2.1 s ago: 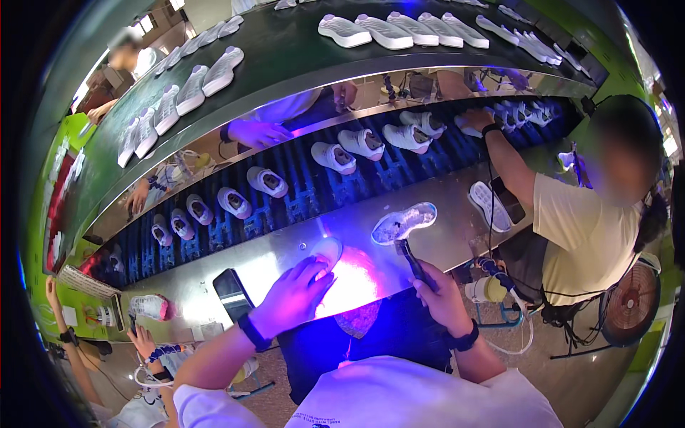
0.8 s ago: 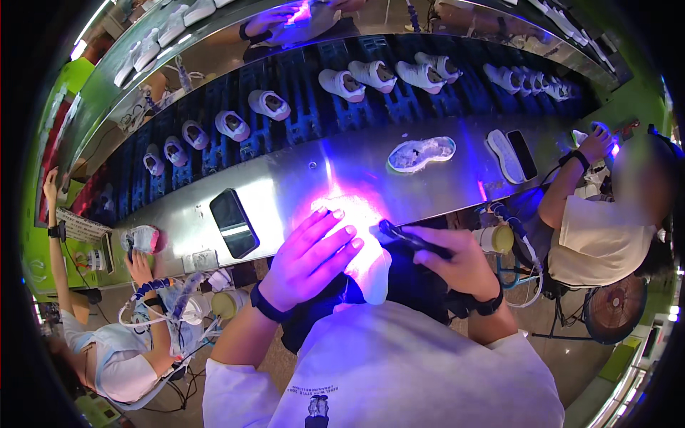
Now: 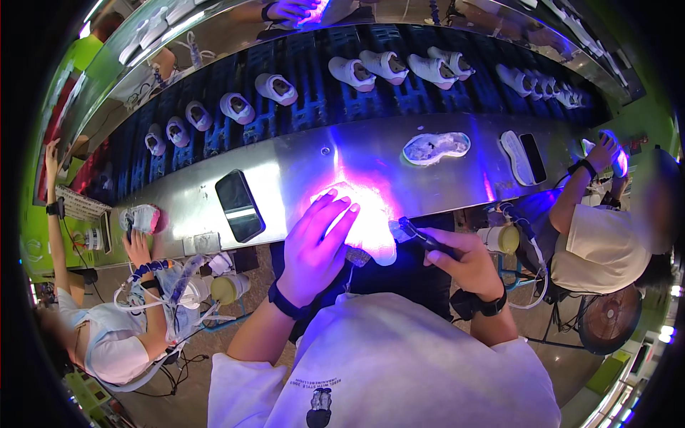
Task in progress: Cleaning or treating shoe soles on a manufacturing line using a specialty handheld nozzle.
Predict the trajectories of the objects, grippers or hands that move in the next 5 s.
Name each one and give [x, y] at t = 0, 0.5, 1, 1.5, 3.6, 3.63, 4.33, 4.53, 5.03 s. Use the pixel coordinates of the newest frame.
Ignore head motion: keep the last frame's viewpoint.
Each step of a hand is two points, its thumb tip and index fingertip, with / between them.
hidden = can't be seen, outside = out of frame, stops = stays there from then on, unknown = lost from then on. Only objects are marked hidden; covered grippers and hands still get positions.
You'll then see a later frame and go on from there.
black-handled brush nozzle: [426, 240] [423, 244] [424, 226] [425, 219] [411, 220] [412, 220] [415, 213] [418, 223] [396, 226]
white sneaker with pink heel: [364, 225] [355, 222] [356, 216] [356, 218] [339, 215] [339, 215] [359, 215] [347, 219] [323, 181]
left hand: [340, 238]/[358, 208] [334, 239]/[347, 201] [343, 229]/[355, 197] [359, 255]/[357, 207] [337, 207]/[350, 221] [336, 206]/[351, 218] [350, 216]/[385, 225] [342, 216]/[377, 221] [333, 204]/[321, 168]
right hand: [430, 257]/[419, 231] [424, 260]/[420, 232] [438, 240]/[427, 215] [427, 235]/[421, 207] [428, 237]/[416, 210] [428, 235]/[416, 208] [427, 228]/[417, 201] [424, 237]/[416, 210] [404, 240]/[396, 211]

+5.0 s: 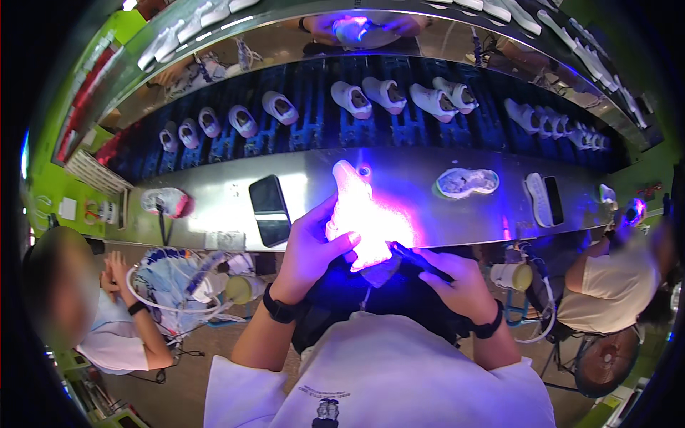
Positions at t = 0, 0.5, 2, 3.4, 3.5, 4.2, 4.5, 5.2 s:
black-handled brush nozzle: [418, 261] [480, 229] [484, 232] [478, 255] [476, 259] [465, 260] [470, 251] [469, 240]
white sneaker with pink heel: [358, 217] [323, 104] [314, 111] stops
white sneaker with pink heel: [384, 94] [384, 94] [416, 199] [445, 240] [442, 239] [415, 245] [419, 245] [435, 241]
left hand: [359, 236]/[348, 194] [330, 102]/[309, 106] [413, 230]/[400, 194] [408, 250]/[438, 230] [407, 252]/[434, 227] [393, 259]/[408, 225] [409, 269]/[415, 230] [436, 265]/[426, 242]
right hand: [424, 276]/[421, 246] [474, 249]/[475, 229] [482, 248]/[486, 218] [480, 274]/[475, 247] [479, 277]/[473, 251] [474, 276]/[470, 250] [473, 266]/[469, 239] [470, 256]/[466, 233]

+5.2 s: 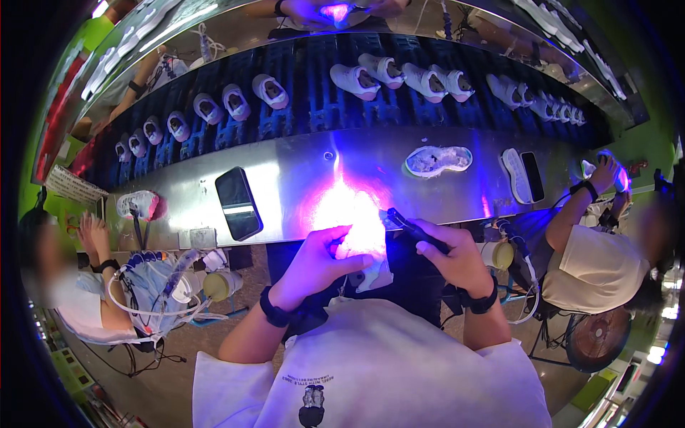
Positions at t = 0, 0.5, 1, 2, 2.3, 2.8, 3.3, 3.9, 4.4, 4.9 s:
black-handled brush nozzle: [415, 231] [410, 236] [426, 252] [406, 234] [419, 238] [446, 240] [448, 254] [455, 229] [457, 210] [455, 195]
white sneaker with pink heel: [362, 238] [360, 244] [364, 227] [348, 239] [354, 240] [393, 224] [399, 238] [385, 176] [283, 97] [298, 96]
white sneaker with pink heel: [381, 71] [381, 71] [381, 71] [381, 71] [381, 71] [381, 71] [381, 71] [381, 71] [381, 71] [362, 66]
left hand: [371, 262]/[364, 234] [367, 257]/[363, 244] [369, 226]/[363, 216] [337, 230]/[369, 243] [341, 226]/[370, 230] [350, 235]/[361, 210] [363, 249]/[386, 248] [365, 202]/[367, 164] [296, 90]/[279, 93] [373, 90]/[364, 64]
right hand: [417, 249]/[411, 222] [414, 253]/[408, 225] [431, 268]/[427, 241] [417, 247]/[408, 220] [421, 252]/[417, 224] [452, 260]/[454, 226] [464, 276]/[464, 244] [457, 248]/[455, 217] [460, 233]/[461, 212] [457, 220]/[458, 200]

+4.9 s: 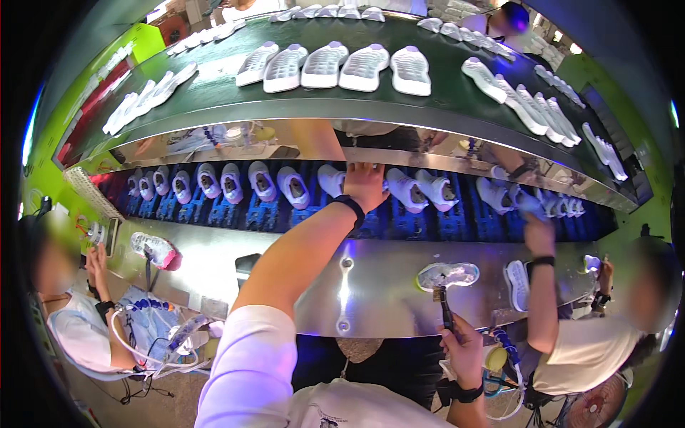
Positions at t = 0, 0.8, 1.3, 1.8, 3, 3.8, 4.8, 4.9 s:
black-handled brush nozzle: [445, 308] [453, 323] [449, 346] [438, 351] [443, 357] [447, 352] [440, 343] [439, 343]
white sneaker with pink heel: [367, 180] [372, 305] [403, 377] [416, 375] [410, 358] [413, 342] [402, 354] [403, 353]
left hand: [381, 191]/[375, 162] [356, 313]/[355, 286] [377, 371]/[392, 360] [386, 373]/[406, 368] [375, 354]/[403, 344] [378, 347]/[397, 322] [397, 373]/[391, 348] [399, 372]/[393, 348]
right hand: [443, 332]/[448, 313] [454, 341]/[456, 325] [450, 362]/[454, 344] [446, 366]/[446, 350] [447, 369]/[441, 358] [450, 367]/[454, 351] [447, 356]/[446, 340] [445, 357]/[444, 340]

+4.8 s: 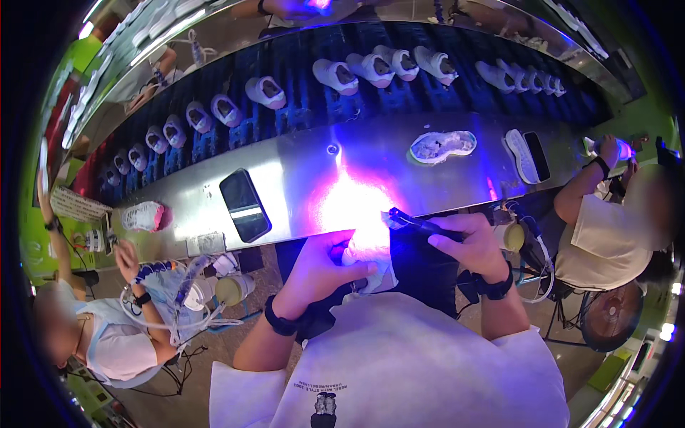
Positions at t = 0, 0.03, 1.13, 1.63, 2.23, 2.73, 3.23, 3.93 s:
black-handled brush nozzle: [420, 225] [419, 225] [429, 232] [433, 232] [425, 220] [415, 220] [429, 213] [454, 235]
white sneaker with pink heel: [366, 241] [367, 239] [370, 226] [354, 218] [368, 223] [355, 226] [344, 210] [389, 219]
left hand: [373, 268]/[364, 238] [374, 266]/[366, 239] [376, 236]/[350, 209] [361, 216]/[359, 214] [348, 215]/[364, 225] [348, 224]/[381, 233] [343, 234]/[329, 199] [371, 231]/[395, 221]
right hand: [432, 241]/[426, 220] [430, 242]/[425, 222] [441, 248]/[437, 232] [443, 248]/[439, 228] [450, 234]/[444, 212] [431, 233]/[425, 211] [432, 232]/[431, 215] [464, 253]/[461, 226]

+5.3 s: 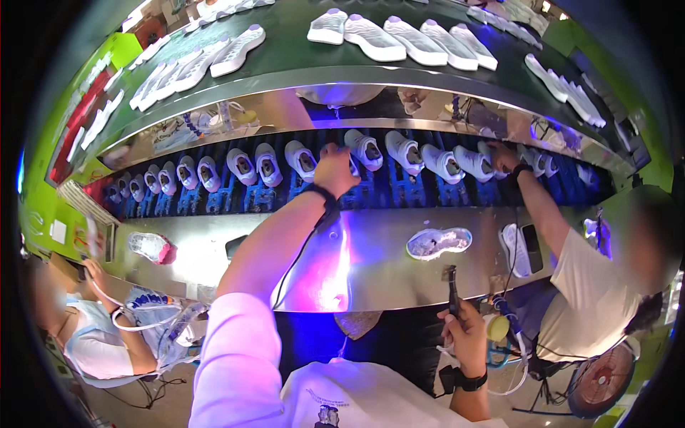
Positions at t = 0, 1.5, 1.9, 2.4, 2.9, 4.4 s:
black-handled brush nozzle: [453, 293] [432, 330] [439, 311] [432, 324] [429, 334] [439, 309]
white sneaker with pink heel: [342, 165] [270, 166] stops
white sneaker with pink heel: [405, 152] [389, 329] [405, 325] [386, 317] [382, 313] [378, 313]
left hand: [350, 182]/[344, 154] [368, 331]/[385, 327] [384, 333]/[399, 329] [362, 322]/[380, 309] [359, 323]/[374, 299] [373, 335]/[375, 298]
right hand: [448, 316]/[450, 299] [438, 347]/[436, 328] [446, 326]/[447, 309] [436, 338]/[434, 322] [429, 346]/[426, 332] [446, 324]/[446, 302]

